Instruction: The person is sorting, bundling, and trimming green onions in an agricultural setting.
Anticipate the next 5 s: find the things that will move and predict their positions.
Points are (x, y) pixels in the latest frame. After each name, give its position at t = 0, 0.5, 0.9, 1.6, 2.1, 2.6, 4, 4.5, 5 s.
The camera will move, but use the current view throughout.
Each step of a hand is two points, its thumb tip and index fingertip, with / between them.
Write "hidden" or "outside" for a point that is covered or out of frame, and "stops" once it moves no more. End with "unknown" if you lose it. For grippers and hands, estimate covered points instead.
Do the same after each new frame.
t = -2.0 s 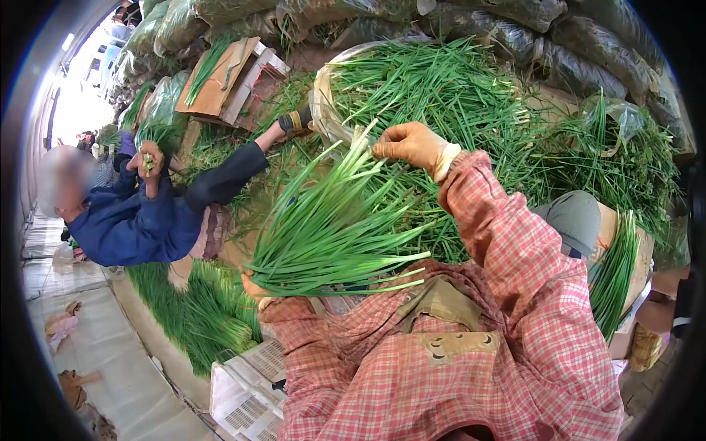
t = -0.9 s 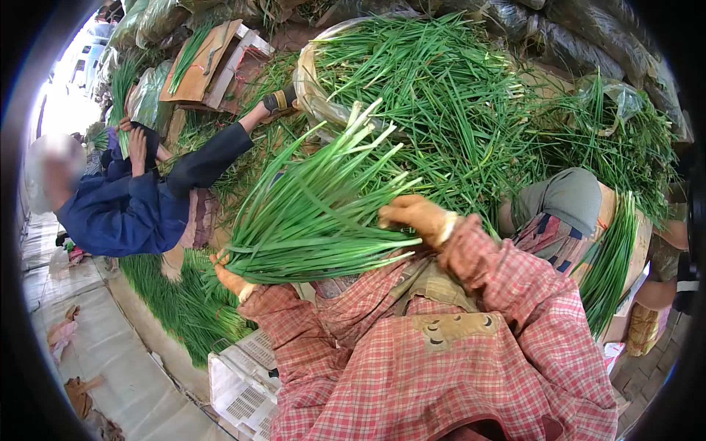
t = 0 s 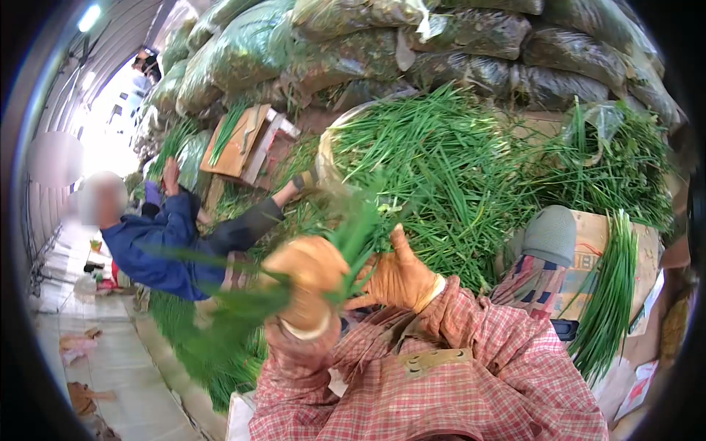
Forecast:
bunch of green onions: (347, 243) (463, 217) (480, 230) (483, 264) (485, 262) (457, 268) (435, 252) (415, 264) (412, 264)
left hand: (304, 283)/(326, 289) (494, 342)/(505, 334) (340, 252)/(339, 242) (298, 203)/(300, 205) (351, 253)/(360, 256) (349, 208)/(354, 189) (407, 233)/(427, 202) (411, 240)/(431, 212) (408, 240)/(428, 215)
right hand: (397, 225)/(340, 249) (468, 245)/(441, 232) (493, 289)/(477, 274) (493, 332)/(485, 308) (493, 330)/(484, 296) (470, 330)/(463, 287) (463, 292)/(467, 257) (469, 257)/(466, 222) (455, 126)/(439, 118)

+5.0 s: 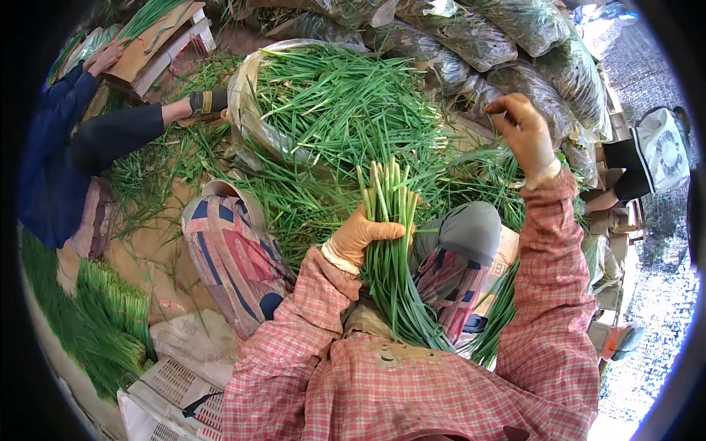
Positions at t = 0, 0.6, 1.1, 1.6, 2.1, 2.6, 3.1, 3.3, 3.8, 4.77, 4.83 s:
bunch of green onions: (393, 259) (392, 260) (397, 259) (392, 261) (404, 261) (404, 274) (431, 278) (433, 292) (350, 127) (289, 180) (281, 180)
left hand: (406, 232)/(413, 201) (408, 226)/(409, 202) (395, 221)/(404, 196) (380, 209)/(402, 189) (391, 236)/(419, 202) (386, 238)/(414, 208) (398, 234)/(399, 226) (404, 244)/(402, 233) (203, 78)/(213, 89) (55, 216)/(73, 213) (45, 232)/(62, 231)
right hand: (488, 123)/(480, 107) (482, 150)/(475, 132) (407, 207)/(406, 197) (409, 260)/(410, 254) (433, 95)/(396, 89) (331, 237)/(342, 239) (437, 215)/(431, 207) (424, 255)/(421, 248) (511, 214)/(499, 220) (349, 280)/(337, 274) (364, 287)/(350, 282)

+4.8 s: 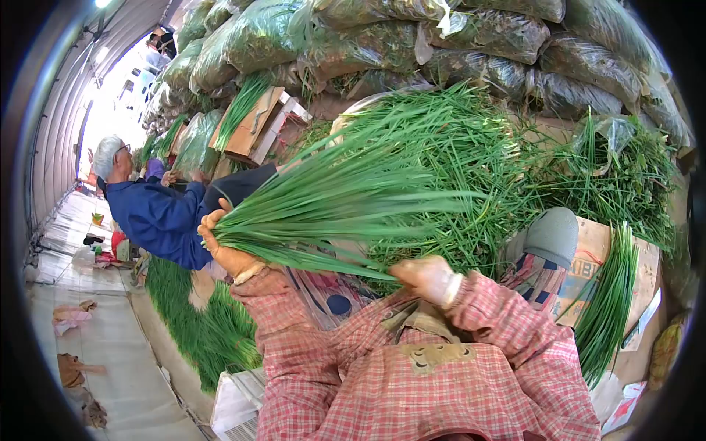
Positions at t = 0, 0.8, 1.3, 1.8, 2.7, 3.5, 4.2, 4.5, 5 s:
bunch of green onions: (331, 204) (642, 161) (646, 303) (631, 263) hidden hidden hidden hidden hidden
bunch of green onions: hidden hidden hidden hidden hidden (428, 169) (387, 189) (406, 178) (385, 178)
left hand: (198, 227)/(208, 227) (667, 183)/(653, 90) (660, 272)/(659, 276) (617, 286)/(607, 260) (532, 162)/(529, 149) (402, 179)/(401, 184) (364, 189)/(366, 190) (372, 185)/(365, 190) (372, 179)/(369, 181)

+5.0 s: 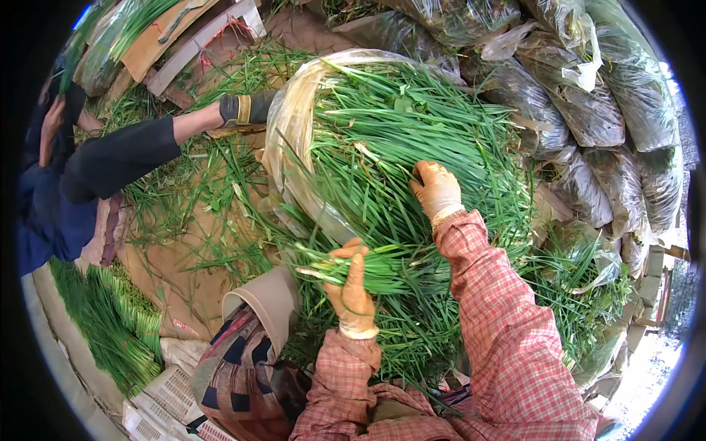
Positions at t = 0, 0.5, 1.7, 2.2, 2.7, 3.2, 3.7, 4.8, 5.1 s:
bunch of green onions: (386, 268) (375, 251) (425, 399) outside (433, 418) outside (576, 389) (470, 439) (498, 363)
left hand: (360, 257)/(350, 252) (344, 239)/(339, 236) (357, 435)/(346, 418) unknown
right hand: (412, 181)/(417, 173) (374, 155)/(380, 141) (435, 370)/(436, 354) (437, 261)/(430, 250) (401, 392)/(398, 389) outside outside/(513, 416) (458, 439)/(503, 431) (473, 394)/(518, 370)

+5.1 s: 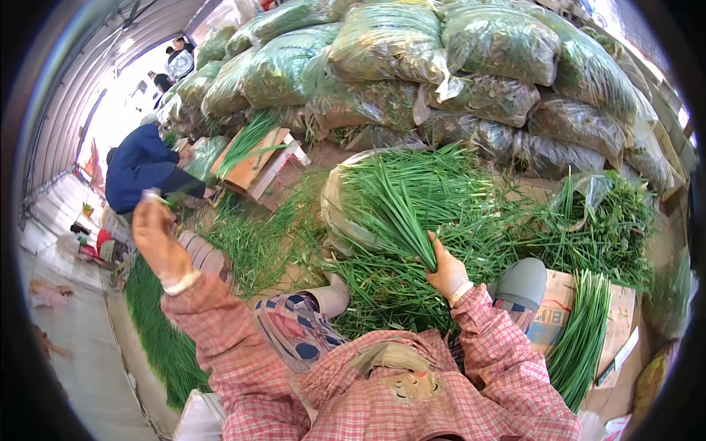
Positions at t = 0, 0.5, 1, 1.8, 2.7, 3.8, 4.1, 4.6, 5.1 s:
bunch of green onions: (403, 220) (344, 224) (339, 229) (283, 247) (299, 257) (290, 285) (322, 280) (271, 273) (301, 290)
left hand: (152, 202)/(156, 201) (365, 233)/(362, 218) (356, 251)/(363, 236) (301, 245)/(303, 238) (284, 244)/(290, 236) (297, 261)/(317, 274) (243, 249)/(265, 271) (148, 248)/(165, 270) (200, 225)/(210, 249)
right hand: (429, 272)/(433, 231) (397, 272)/(391, 236) (406, 193)/(405, 187) (563, 181)/(552, 170) (360, 283)/(347, 243) (380, 289)/(382, 259) (396, 308)/(395, 285) (456, 286)/(456, 281) (363, 306)/(332, 282)

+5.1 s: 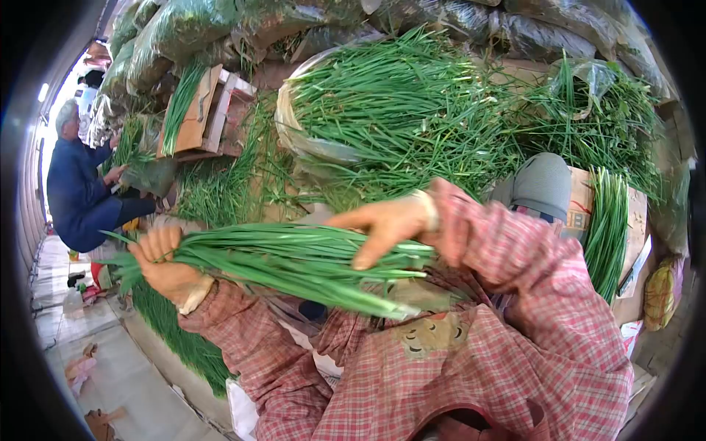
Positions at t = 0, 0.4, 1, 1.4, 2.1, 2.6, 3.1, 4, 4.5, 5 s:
bunch of green onions: (276, 259) (332, 296) (280, 281) (270, 287) (248, 295) (297, 263) (241, 273) (272, 269) (299, 260) (297, 262)
left hand: (130, 241)/(152, 262) (219, 286)/(232, 298) (203, 325)/(221, 328) (190, 327)/(209, 328) (173, 333)/(203, 331) (191, 310)/(226, 321) (129, 272)/(161, 302) (205, 305)/(221, 313) (224, 311)/(237, 316) (242, 304)/(252, 310)
right hand: (360, 275)/(308, 243) (416, 286)/(402, 286) (317, 272)/(323, 245) (431, 185)/(429, 179) (329, 241)/(323, 236) (424, 189)/(426, 186) (256, 268)/(255, 274) (302, 257)/(296, 248) (363, 260)/(349, 230) (370, 192)/(366, 179)

